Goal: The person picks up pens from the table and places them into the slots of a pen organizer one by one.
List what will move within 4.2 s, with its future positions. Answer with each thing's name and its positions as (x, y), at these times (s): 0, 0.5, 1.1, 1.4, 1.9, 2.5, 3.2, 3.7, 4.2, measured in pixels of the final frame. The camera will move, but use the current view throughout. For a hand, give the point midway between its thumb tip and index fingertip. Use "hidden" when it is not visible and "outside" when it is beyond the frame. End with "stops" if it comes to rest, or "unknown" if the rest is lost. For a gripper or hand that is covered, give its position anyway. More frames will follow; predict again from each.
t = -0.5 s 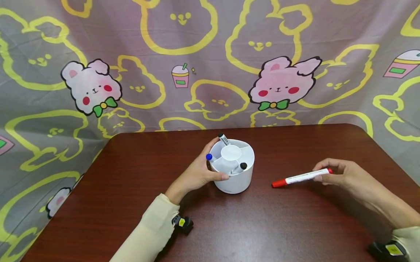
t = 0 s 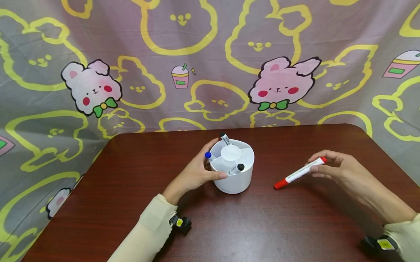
white marker with red cap: (300, 172) (299, 172) (286, 159) (278, 152) (274, 148) (266, 143) (252, 153) (250, 157) (249, 160)
right hand: (309, 166) (304, 155) (295, 142) (295, 138) (290, 133) (276, 126) (256, 138) (249, 146) (249, 150)

